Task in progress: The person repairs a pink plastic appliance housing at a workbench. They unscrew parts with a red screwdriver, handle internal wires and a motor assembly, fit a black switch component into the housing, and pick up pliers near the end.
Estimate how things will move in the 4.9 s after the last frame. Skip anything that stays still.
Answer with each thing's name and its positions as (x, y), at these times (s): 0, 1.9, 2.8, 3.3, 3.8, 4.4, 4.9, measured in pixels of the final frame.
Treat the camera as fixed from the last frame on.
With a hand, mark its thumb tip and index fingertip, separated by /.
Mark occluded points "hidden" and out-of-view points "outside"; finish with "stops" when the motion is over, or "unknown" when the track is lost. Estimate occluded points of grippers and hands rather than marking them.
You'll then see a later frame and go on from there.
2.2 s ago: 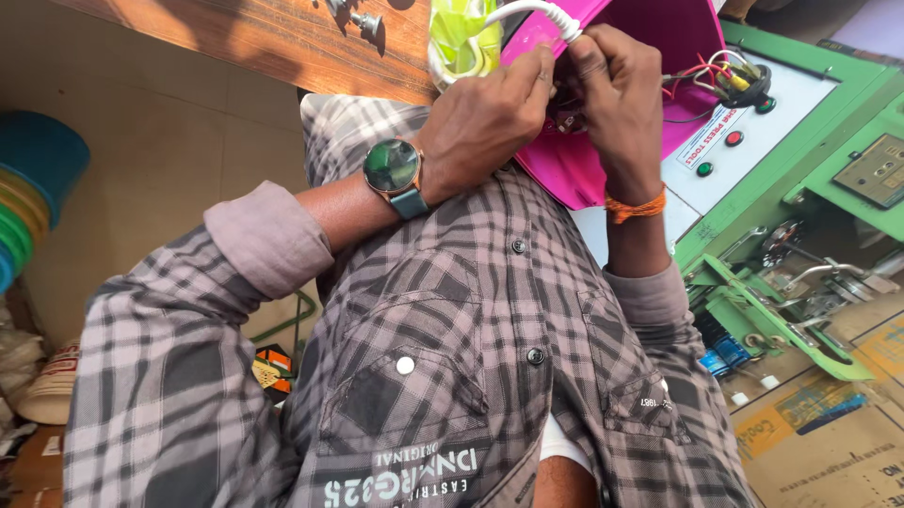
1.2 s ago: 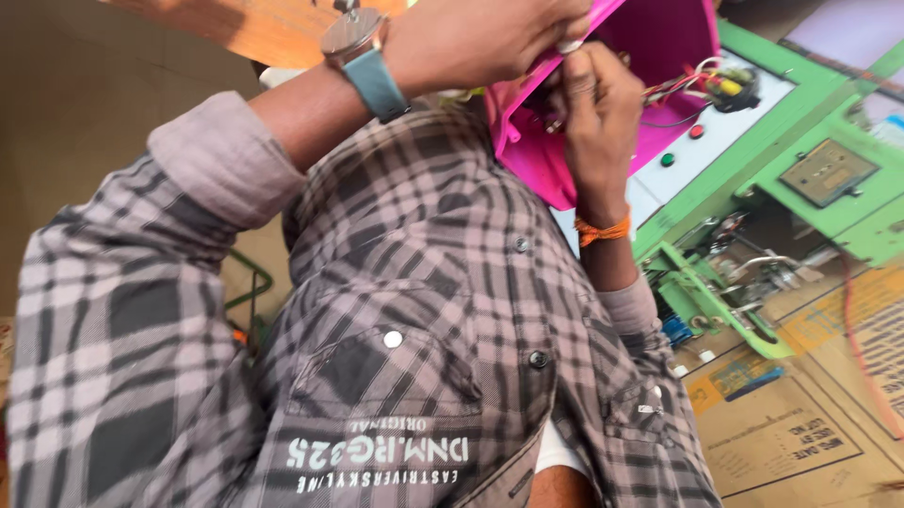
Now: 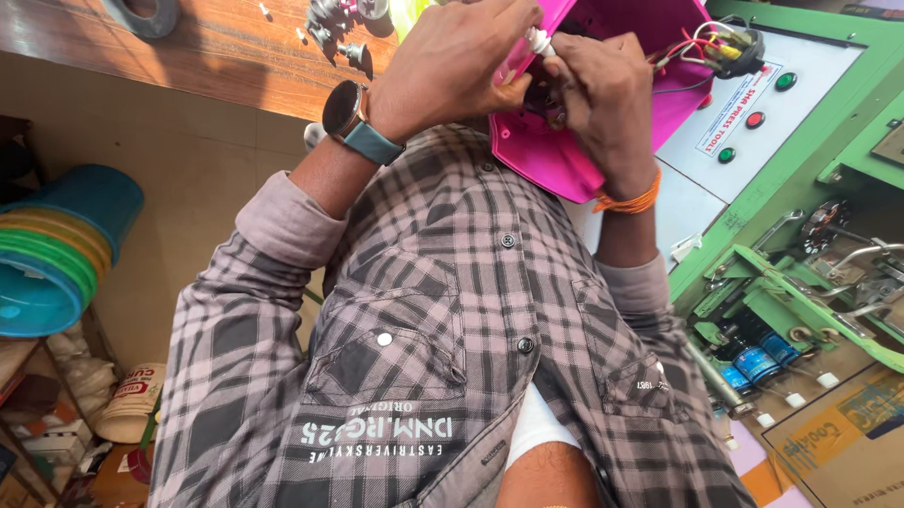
pink plastic appliance housing: (600, 85) (597, 124) (602, 131) (595, 128) (618, 107) (602, 118) (604, 112)
white power cord: (541, 42) hidden (560, 79) (544, 87) (558, 81) (540, 79) (545, 80)
left hand: (519, 74)/(521, 30) (536, 76)/(531, 57) (522, 97)/(517, 90) (529, 101)/(527, 100) (534, 90)/(521, 68) (518, 78)/(508, 69) (525, 87)/(550, 59)
right hand: (545, 56)/(545, 47) (583, 68)/(584, 58) (566, 89)/(554, 106) (544, 107)/(563, 106) (547, 90)/(558, 74) (532, 87)/(536, 92) (530, 90)/(540, 82)

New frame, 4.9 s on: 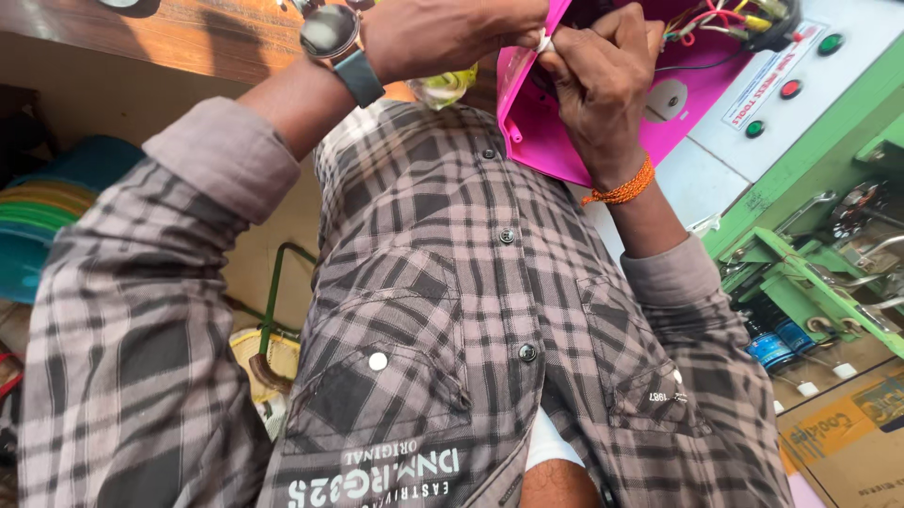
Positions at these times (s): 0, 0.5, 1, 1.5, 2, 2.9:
pink plastic appliance housing: (614, 78) (583, 87) (575, 93) (575, 93) (544, 103) (562, 154)
white power cord: (544, 42) (440, 84) (364, 89) (500, 18) (434, 17) (458, 84)
right hand: (533, 53)/(545, 43) (667, 46)/(665, 29) (670, 64)/(672, 48) (706, 95)/(696, 76) (448, 34)/(454, 22) (460, 91)/(479, 95)

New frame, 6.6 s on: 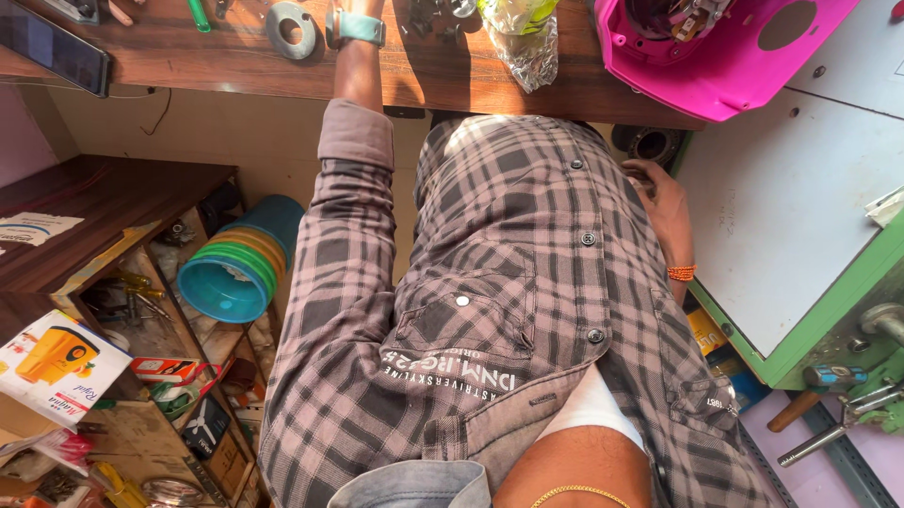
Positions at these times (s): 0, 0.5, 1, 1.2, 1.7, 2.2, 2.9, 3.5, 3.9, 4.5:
pink oval cover plate: hidden hidden hidden (522, 20) (718, 208) (879, 160) outside outside outside outside
right hand: (631, 181)/(628, 163) (641, 168)/(640, 150) (643, 171)/(647, 151) (660, 190)/(664, 166) (748, 236)/(739, 133) (866, 201)/outside (866, 182)/outside outside outside outside

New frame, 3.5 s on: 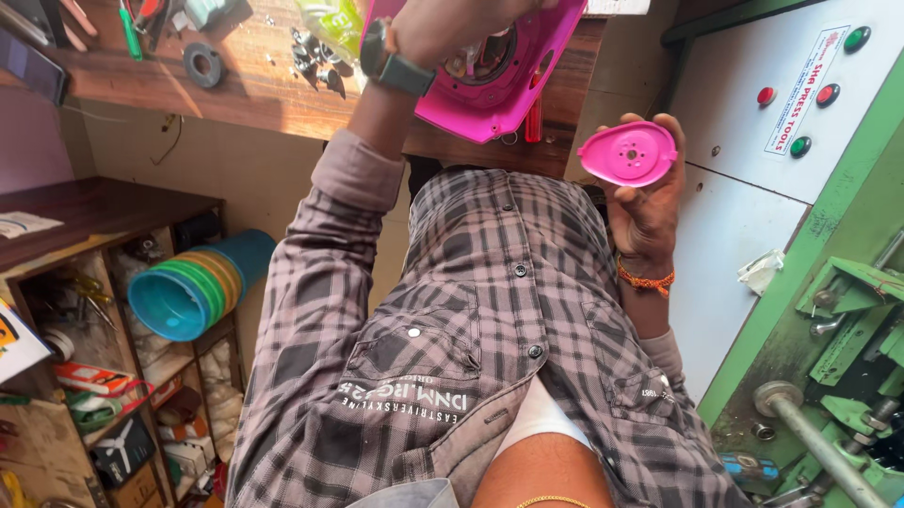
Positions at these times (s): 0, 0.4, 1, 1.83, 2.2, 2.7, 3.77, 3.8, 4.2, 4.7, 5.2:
pink plastic appliance housing: (477, 63) (477, 63) (477, 63) (477, 63) (477, 63) (477, 63) (428, 54) (426, 56) (411, 58) (408, 90) (406, 75)
pink oval cover plate: (630, 154) (681, 166) (688, 141) (558, 117) (537, 114) (520, 100) (520, 75) (516, 74) (502, 82) (489, 117) (484, 106)
black rotary switch with wires: hidden hidden (484, 85) (346, 8) (325, 0) outside outside outside outside hidden hidden
right hand: (623, 195)/(659, 118) (683, 208)/(716, 140) (711, 174)/(722, 108) (553, 144)/(575, 104) (527, 137)/(541, 104) (502, 117)/(536, 82) (503, 107)/(537, 53) (502, 106)/(537, 52) (488, 112)/(519, 64) (494, 130)/(505, 112) (489, 133)/(503, 104)

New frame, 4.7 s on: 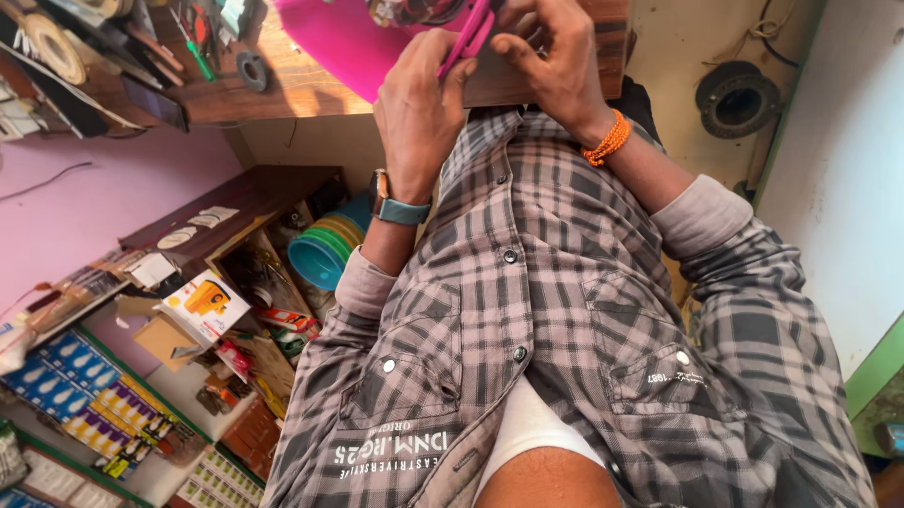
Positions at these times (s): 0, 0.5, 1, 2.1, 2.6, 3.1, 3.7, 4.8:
pink plastic appliance housing: (379, 35) (373, 14) (367, 26) (366, 49) outside outside (347, 41) (453, 37)
pink oval cover plate: (475, 37) (465, 25) (454, 33) (452, 43) (419, 14) outside (433, 38) (490, 34)
left hand: (469, 56)/(455, 48) (464, 43)/(453, 13) (452, 56)/(446, 29) (453, 50)/(441, 37) (417, 19)/(401, 11) (400, 18)/outside (435, 64)/(427, 30) (493, 50)/(495, 52)
right hand: (486, 51)/(503, 19) (482, 58)/(494, 10) (472, 45)/(475, 43) (469, 49)/(473, 34) unknown

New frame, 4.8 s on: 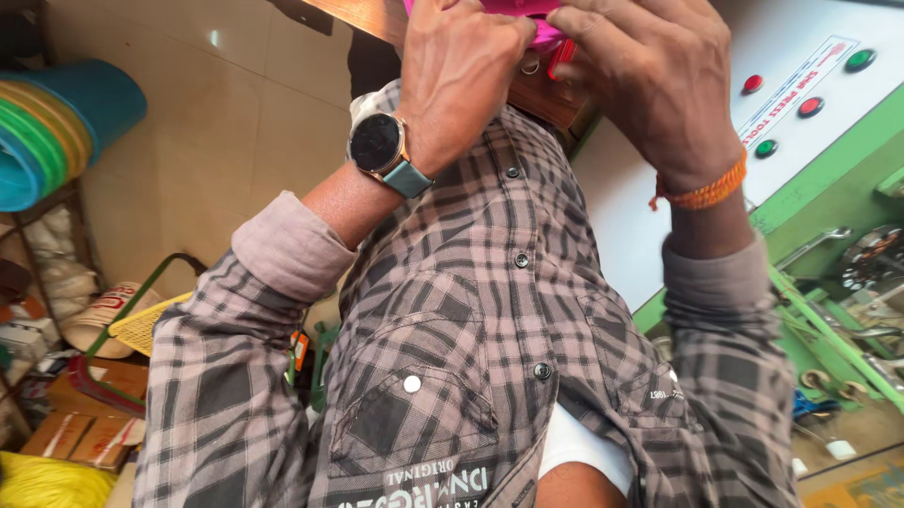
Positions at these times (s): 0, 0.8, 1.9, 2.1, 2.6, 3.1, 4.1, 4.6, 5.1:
pink plastic appliance housing: (516, 11) (511, 13) outside outside outside (542, 33) outside outside outside
pink oval cover plate: (542, 32) (529, 37) (532, 53) (539, 59) (544, 18) hidden hidden hidden hidden
left hand: (515, 41)/(514, 43) (510, 77)/(523, 61) (503, 54)/(499, 59) (506, 48)/(507, 65) (509, 19)/(517, 11) (502, 41)/(514, 30) outside outside outside
right hand: (558, 67)/(569, 19) (557, 82)/(568, 43) (557, 75)/(545, 70) (570, 99)/(559, 91) (570, 38)/(566, 37) (565, 55)/(562, 34) (587, 83)/(583, 76) outside outside

